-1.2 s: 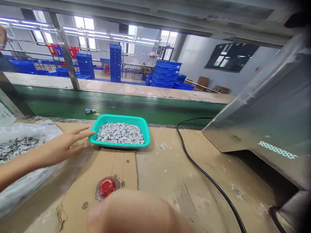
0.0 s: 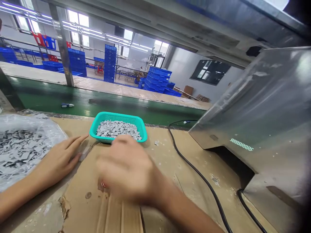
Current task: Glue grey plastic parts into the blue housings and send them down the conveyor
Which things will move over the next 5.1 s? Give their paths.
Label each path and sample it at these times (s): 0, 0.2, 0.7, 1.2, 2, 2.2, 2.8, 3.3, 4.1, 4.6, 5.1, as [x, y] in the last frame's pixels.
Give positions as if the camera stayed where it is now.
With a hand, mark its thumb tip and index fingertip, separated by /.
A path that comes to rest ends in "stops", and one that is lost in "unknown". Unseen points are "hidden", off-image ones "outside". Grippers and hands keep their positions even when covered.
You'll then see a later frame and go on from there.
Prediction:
blue housing with grey tip: hidden hidden hidden hidden [141, 116] [141, 116] [141, 116] [141, 116] [141, 116] [141, 116] [136, 103]
small grey plastic part: hidden hidden hidden [133, 129] [134, 140] [112, 171] [108, 171] [107, 172] [107, 164] [127, 165] [140, 155]
left hand: [80, 152]/[88, 135] [80, 151]/[89, 138] [76, 150]/[89, 138] [76, 150]/[88, 138] [76, 151]/[88, 138] [77, 151]/[88, 143] [78, 151]/[87, 147] [77, 151]/[88, 146] [77, 151]/[85, 139] [124, 109]/[133, 105] [139, 106]/[140, 106]
right hand: [112, 151]/[104, 159] [135, 128]/[127, 127] [117, 127]/[117, 126] [137, 129]/[133, 133] [137, 144]/[134, 145] [120, 167]/[115, 169] [114, 171]/[107, 176] [113, 172]/[107, 177] [116, 165]/[104, 173] [136, 164]/[125, 165] [147, 159]/[140, 157]

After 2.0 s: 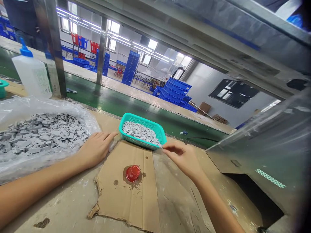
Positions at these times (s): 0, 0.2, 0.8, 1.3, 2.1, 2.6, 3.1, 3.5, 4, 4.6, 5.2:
blue housing with grey tip: [184, 133] [184, 133] [184, 133] [184, 133] [184, 133] [184, 133] [172, 111] [169, 162] [166, 159] [170, 155] [172, 133]
small grey plastic part: [161, 146] [142, 169] [137, 168] [137, 169] [143, 162] [156, 167] [166, 161] [181, 161] [166, 162] [166, 160] [163, 144]
left hand: [107, 143]/[117, 134] [107, 144]/[115, 138] [107, 144]/[114, 142] [107, 144]/[115, 142] [108, 144]/[116, 135] [152, 115]/[160, 114] [163, 116]/[163, 115] [162, 170]/[171, 172] [160, 168]/[160, 165] [166, 164]/[163, 162] [164, 148]/[163, 145]
right hand: [163, 151]/[160, 151] [150, 167]/[145, 168] [143, 170]/[136, 172] [142, 170]/[137, 173] [150, 164]/[141, 169] [164, 169]/[156, 167] [172, 167]/[167, 164] [186, 167]/[187, 166] [169, 167]/[169, 165] [168, 169]/[169, 162] [165, 155]/[162, 146]

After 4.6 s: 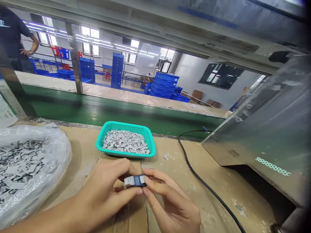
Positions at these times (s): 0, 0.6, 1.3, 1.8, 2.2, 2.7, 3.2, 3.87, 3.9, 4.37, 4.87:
blue housing with grey tip: [135, 181] [118, 162] [103, 139] [107, 112] [99, 116] [48, 118] stops
small grey plastic part: [142, 179] [133, 161] hidden hidden hidden hidden hidden hidden hidden hidden hidden
small grey plastic part: hidden hidden hidden hidden hidden [140, 134] [133, 147] [127, 182] [125, 185] [114, 194] [113, 196]
left hand: [140, 187]/[138, 185] [134, 167]/[132, 163] [115, 135]/[120, 134] [109, 114]/[110, 114] [102, 120]/[102, 115] [119, 127]/[123, 120] [135, 149]/[141, 147] [127, 171]/[129, 162] [126, 165]/[128, 157] [109, 137]/[113, 136] [108, 139]/[113, 137]
right hand: [147, 190]/[143, 184] [138, 175]/[130, 166] [140, 134]/[136, 131] [137, 145]/[137, 143] [138, 144]/[138, 143] [142, 133]/[137, 133] [139, 151]/[137, 142] [134, 186]/[125, 190] [132, 187]/[125, 191] [122, 194]/[112, 198] [123, 193]/[111, 201]

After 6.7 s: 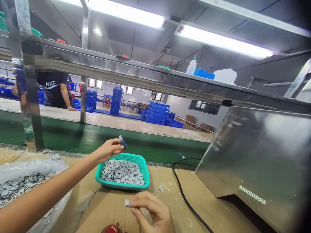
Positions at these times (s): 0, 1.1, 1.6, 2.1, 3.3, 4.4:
blue housing with grey tip: [122, 142] [102, 184] [98, 174] [100, 172] [36, 161] [36, 161]
blue housing with grey tip: [181, 156] [181, 156] [181, 156] [181, 156] [181, 156] [92, 202]
small grey plastic part: [128, 203] [116, 183] [102, 179] hidden hidden hidden
small grey plastic part: hidden hidden hidden hidden [161, 198] [127, 223]
left hand: [124, 147]/[126, 146] [115, 192]/[109, 187] [104, 170]/[112, 164] [105, 166]/[111, 165] [131, 148]/[131, 143] [94, 204]/[100, 190]
right hand: [136, 203]/[130, 204] [122, 186]/[114, 187] [118, 189]/[110, 176] [133, 175]/[128, 173] [161, 200]/[159, 194] [128, 225]/[125, 221]

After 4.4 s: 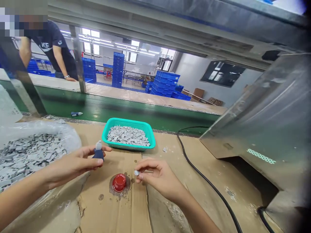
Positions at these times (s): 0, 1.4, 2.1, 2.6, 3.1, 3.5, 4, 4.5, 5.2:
blue housing with grey tip: [99, 152] [83, 156] [79, 163] [87, 185] [79, 185] [61, 172] hidden [94, 107] [86, 105]
small grey plastic part: [137, 173] [120, 177] [123, 169] [115, 179] [109, 177] [102, 171] hidden hidden hidden
left hand: [104, 158]/[109, 148] [101, 159]/[105, 150] [103, 166]/[95, 164] [110, 192]/[102, 187] [108, 191]/[100, 187] [102, 172]/[111, 160] [97, 156]/[103, 165] [106, 114]/[100, 120] [108, 112]/[106, 104]
right hand: [138, 174]/[135, 172] [127, 176]/[117, 180] [129, 173]/[120, 174] [121, 183]/[115, 178] [117, 191]/[105, 183] [114, 199]/[99, 182] [140, 162]/[125, 153] [135, 139]/[130, 138] [140, 138]/[134, 134]

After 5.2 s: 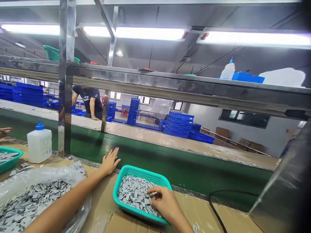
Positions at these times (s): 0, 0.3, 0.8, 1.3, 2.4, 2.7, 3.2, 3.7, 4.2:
small grey plastic part: hidden hidden hidden hidden [148, 197] [159, 216] [171, 222] [170, 226] outside
left hand: [120, 158]/[119, 148] [131, 180]/[135, 175] [129, 184]/[133, 187] [128, 183]/[133, 188] [127, 182]/[132, 187] [126, 182]/[131, 188] [126, 183]/[132, 186] [126, 183]/[131, 185] [125, 183]/[132, 172]
right hand: [155, 202]/[147, 194] [149, 205]/[147, 203] [148, 200]/[147, 201] [146, 195]/[146, 198] [150, 199]/[146, 199] [162, 222]/[161, 218] [171, 222]/[174, 220] [167, 228]/[172, 229] outside

